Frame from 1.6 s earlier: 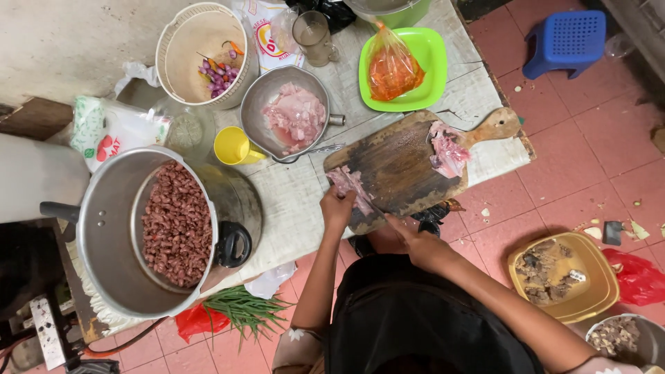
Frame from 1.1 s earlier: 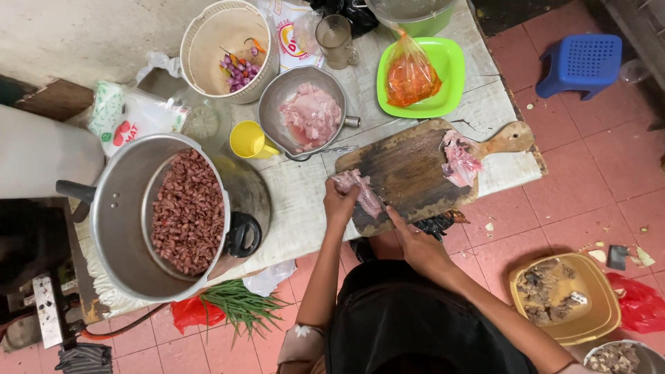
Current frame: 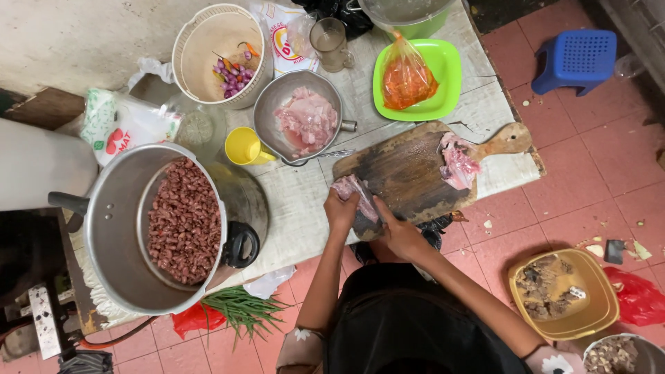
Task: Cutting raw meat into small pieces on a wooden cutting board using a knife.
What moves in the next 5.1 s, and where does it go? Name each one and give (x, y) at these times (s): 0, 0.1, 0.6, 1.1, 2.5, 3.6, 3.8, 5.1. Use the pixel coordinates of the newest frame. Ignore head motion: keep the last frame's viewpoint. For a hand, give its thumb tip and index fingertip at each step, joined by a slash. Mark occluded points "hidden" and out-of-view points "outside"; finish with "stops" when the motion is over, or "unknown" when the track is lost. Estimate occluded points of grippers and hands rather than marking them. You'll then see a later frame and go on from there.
white-handled kitchen knife: (380, 216) (384, 221) (431, 234) (436, 247) (410, 231) (442, 237) (441, 238) (421, 247)
elongated piece of raw meat: (355, 193) (356, 194) (357, 201) (360, 205) (377, 211) (379, 201) (379, 197) (381, 193)
left hand: (355, 193)/(347, 194) (355, 193)/(348, 193) (356, 204)/(335, 177) (363, 214)/(371, 206) (385, 202)/(382, 195) (365, 210)/(355, 198) (386, 217)/(388, 201) (395, 206)/(392, 205)
right hand: (386, 228)/(375, 200) (390, 230)/(378, 202) (427, 247)/(417, 209) (432, 257)/(427, 220) (420, 244)/(407, 216) (440, 243)/(434, 211) (438, 246)/(434, 215) (417, 254)/(414, 223)

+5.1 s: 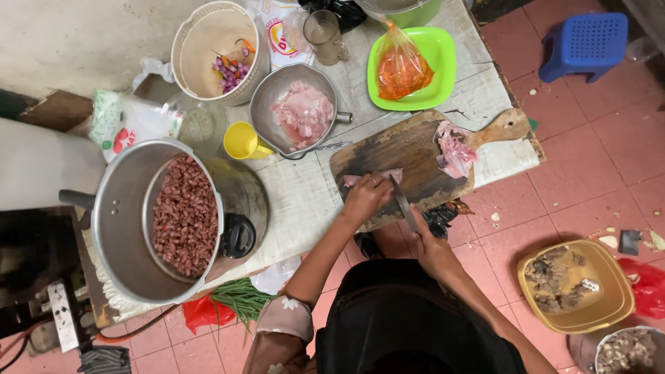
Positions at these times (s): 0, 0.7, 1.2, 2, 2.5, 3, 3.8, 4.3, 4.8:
white-handled kitchen knife: (415, 230) (386, 207) (386, 212) (386, 219) (407, 213) (407, 218) (391, 224) (398, 226) (400, 220)
left hand: (390, 191)/(387, 190) (374, 181)/(375, 177) (371, 181)/(371, 177) (365, 177)/(364, 174) (357, 194)/(354, 188) (367, 183)/(370, 178) (366, 186)/(365, 182) (357, 185)/(361, 178) (365, 182)/(365, 175)
right hand: (410, 236)/(408, 207) (380, 207)/(387, 175) (380, 211)/(385, 179) (381, 219)/(381, 190) (403, 213)/(403, 186) (405, 223)/(402, 194) (387, 222)/(383, 192) (392, 233)/(385, 197) (396, 221)/(392, 190)

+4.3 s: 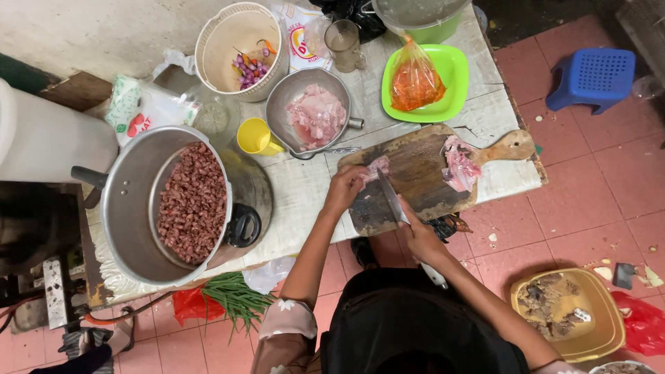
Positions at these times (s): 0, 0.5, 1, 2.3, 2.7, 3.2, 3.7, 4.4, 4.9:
white-handled kitchen knife: (402, 220) (404, 215) (411, 218) (413, 220) (422, 215) (418, 219) (407, 208) (403, 209) (405, 216)
elongated piece of raw meat: (376, 168) (377, 167) (398, 177) (393, 176) (387, 181) (407, 179) (406, 179) (403, 184) (402, 185)
left hand: (364, 182)/(369, 175) (371, 181)/(372, 174) (391, 189)/(391, 182) (380, 195)/(380, 187) (391, 194)/(382, 175) (394, 201)/(393, 193) (393, 200)/(394, 194) (390, 204)/(391, 200) (386, 204)/(388, 201)
right hand: (396, 226)/(392, 192) (401, 216)/(399, 186) (408, 223)/(404, 190) (410, 230)/(403, 199) (417, 221)/(417, 189) (417, 228)/(413, 198) (409, 216)/(404, 189) (405, 214)/(397, 188) (404, 225)/(396, 198)

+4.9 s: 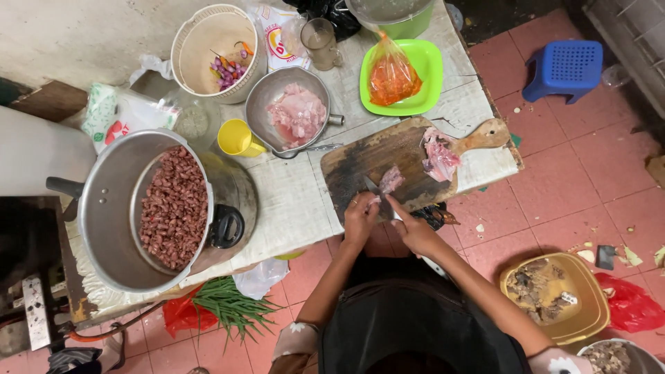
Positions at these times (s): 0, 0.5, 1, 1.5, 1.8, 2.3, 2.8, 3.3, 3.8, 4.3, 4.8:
white-handled kitchen knife: (394, 212) (389, 214) (406, 204) (392, 210) (391, 211) (382, 203) (385, 203) (386, 212) (397, 208) (390, 212) (380, 206)
elongated piece of raw meat: (390, 182) (392, 183) (391, 181) (392, 174) (385, 170) (372, 167) (374, 165) (372, 171) (371, 170) (382, 171) (377, 173)
left hand: (375, 202)/(376, 199) (372, 197)/(375, 194) (378, 205)/(373, 184) (374, 196)/(374, 188) (367, 190)/(366, 186) (364, 190)/(363, 188) (367, 190)/(370, 187) (354, 208)/(353, 198) (375, 202)/(369, 192) (362, 190)/(363, 186) (359, 192)/(360, 189)
right hand: (394, 222)/(384, 195) (386, 210)/(380, 185) (402, 205)/(405, 179) (396, 218)/(390, 191) (396, 218)/(385, 193) (382, 205)/(371, 182) (380, 204)/(372, 187) (385, 215)/(379, 194) (392, 214)/(388, 185) (391, 219)/(380, 195) (384, 213)/(370, 192)

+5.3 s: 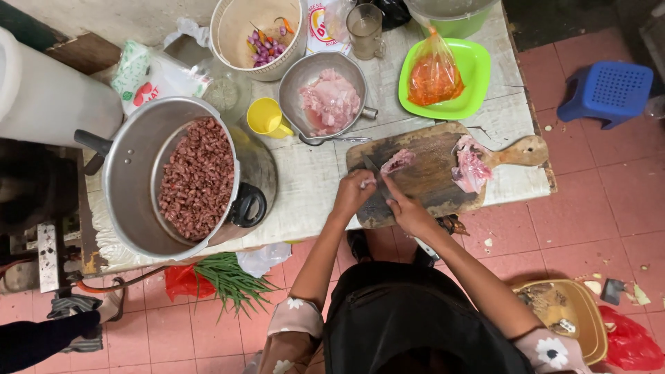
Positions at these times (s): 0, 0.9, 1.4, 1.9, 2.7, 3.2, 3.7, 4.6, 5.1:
white-handled kitchen knife: (392, 201) (390, 204) (399, 204) (406, 208) (397, 215) (384, 202) (389, 210) (402, 205) (399, 200)
elongated piece of raw meat: (395, 163) (391, 162) (385, 165) (391, 166) (401, 179) (400, 179) (390, 180) (406, 176) (406, 177)
left hand: (373, 186)/(374, 181) (371, 189)/(372, 186) (377, 199)/(367, 183) (379, 197)/(383, 186) (374, 196)/(373, 195) (369, 197)/(368, 192) (359, 190)/(358, 188) (378, 181)/(371, 178) (374, 184)/(371, 181)
right hand: (391, 201)/(383, 176) (386, 204)/(382, 183) (396, 208)/(392, 179) (402, 212)/(398, 183) (405, 225)/(390, 202) (390, 210)/(379, 185) (400, 225)/(385, 200) (409, 214)/(395, 190) (409, 211)/(391, 190)

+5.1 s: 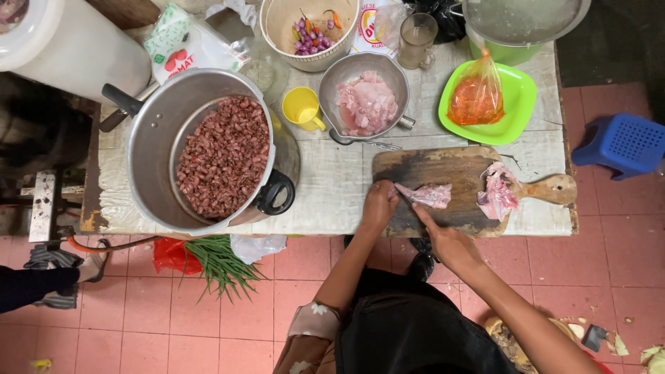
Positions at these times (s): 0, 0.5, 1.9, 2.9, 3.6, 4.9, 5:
white-handled kitchen knife: (422, 217) (416, 219) (412, 206) (415, 216) (418, 212) (414, 219) (414, 219)
right hand: (431, 231)/(415, 206) (433, 235)/(410, 204) (422, 218)/(406, 190) (432, 228)/(406, 200) (418, 220)/(413, 190) (429, 236)/(405, 207) (429, 235)/(405, 206)

